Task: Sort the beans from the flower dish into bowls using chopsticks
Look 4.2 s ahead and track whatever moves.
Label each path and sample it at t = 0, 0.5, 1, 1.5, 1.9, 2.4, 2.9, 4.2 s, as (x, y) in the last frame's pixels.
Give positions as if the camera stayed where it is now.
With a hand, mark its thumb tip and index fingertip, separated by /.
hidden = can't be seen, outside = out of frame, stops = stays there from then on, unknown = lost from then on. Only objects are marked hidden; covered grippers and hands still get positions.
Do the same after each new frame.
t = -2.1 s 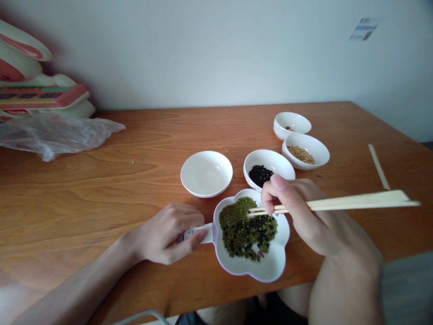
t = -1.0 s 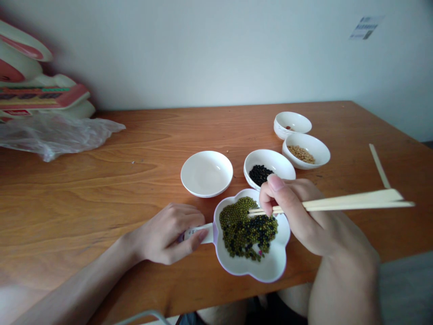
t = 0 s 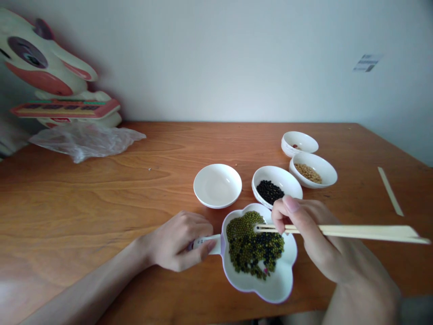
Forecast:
right hand: (285, 202)/(289, 233) (284, 202)/(288, 233) (284, 201)/(287, 232) (280, 203)/(285, 233) (279, 204)/(285, 233) (281, 203)/(285, 233) (280, 204)/(284, 233) (271, 208)/(278, 233)

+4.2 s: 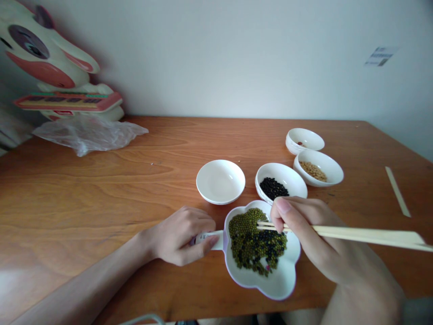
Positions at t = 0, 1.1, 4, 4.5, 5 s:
pair of wooden chopsticks: (336, 233) (336, 233) (330, 227) (325, 236) (320, 244)
left hand: (214, 240)/(202, 248) (214, 240)/(202, 248) (207, 244)/(202, 250) (213, 241)/(211, 242) (208, 231)/(210, 226)
right hand: (276, 205)/(283, 231) (280, 204)/(287, 231) (382, 223)/(349, 234) unknown

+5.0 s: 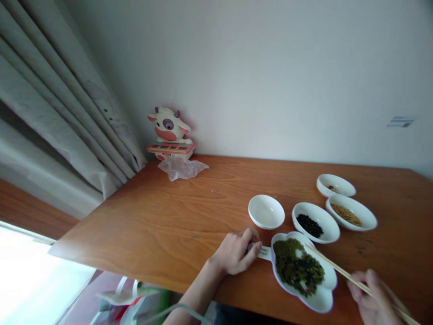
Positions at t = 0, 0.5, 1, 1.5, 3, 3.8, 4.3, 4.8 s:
pair of wooden chopsticks: (357, 278) (354, 286) (352, 276) (351, 210) (311, 217) (328, 194) (340, 215) (322, 221)
left hand: (261, 248)/(261, 244) (262, 257)/(261, 252) (250, 250)/(251, 251) (250, 248)/(251, 249) (248, 251)/(249, 254) (255, 257)/(252, 253) (257, 257)/(252, 255) (260, 261)/(252, 259)

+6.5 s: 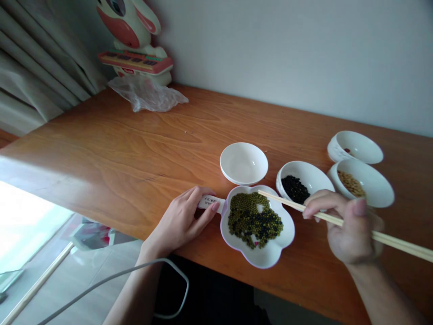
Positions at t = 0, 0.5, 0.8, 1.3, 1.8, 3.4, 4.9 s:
pair of wooden chopsticks: (342, 223) (337, 238) (338, 239) (337, 241) (334, 243) (314, 257) (326, 253)
right hand: (352, 202)/(308, 219) (358, 227)/(298, 230) (343, 224)/(295, 232) (333, 223)/(291, 232) (352, 231)/(293, 236) (334, 289)/(287, 244) (337, 253)/(289, 241)

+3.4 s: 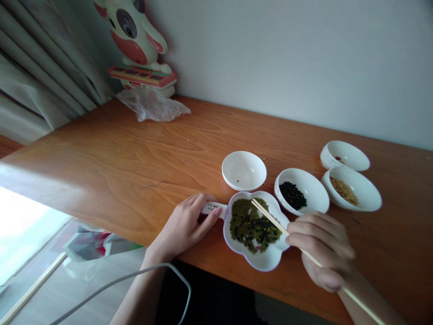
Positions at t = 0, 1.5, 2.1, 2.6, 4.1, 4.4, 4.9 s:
pair of wooden chopsticks: (311, 257) (321, 252) (334, 254) (329, 229) (310, 207) (302, 209) (301, 214)
green mung bean: hidden hidden (253, 205) (250, 179) stops
right hand: (330, 284)/(286, 246) (331, 251)/(288, 243) (365, 258)/(297, 242) (296, 226)/(284, 209) (277, 200)/(284, 220) (270, 203)/(282, 220) (267, 208)/(280, 221)

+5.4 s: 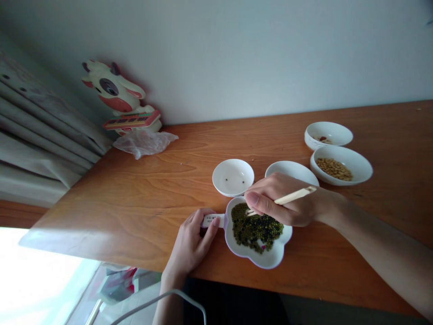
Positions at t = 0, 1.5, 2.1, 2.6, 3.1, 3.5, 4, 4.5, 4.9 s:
right hand: (246, 204)/(268, 215) (251, 193)/(270, 210) (246, 198)/(266, 213) (250, 205)/(272, 211) (249, 208)/(272, 213) (248, 202)/(270, 212) (250, 201)/(272, 211) (249, 203)/(271, 212) (253, 196)/(270, 209)

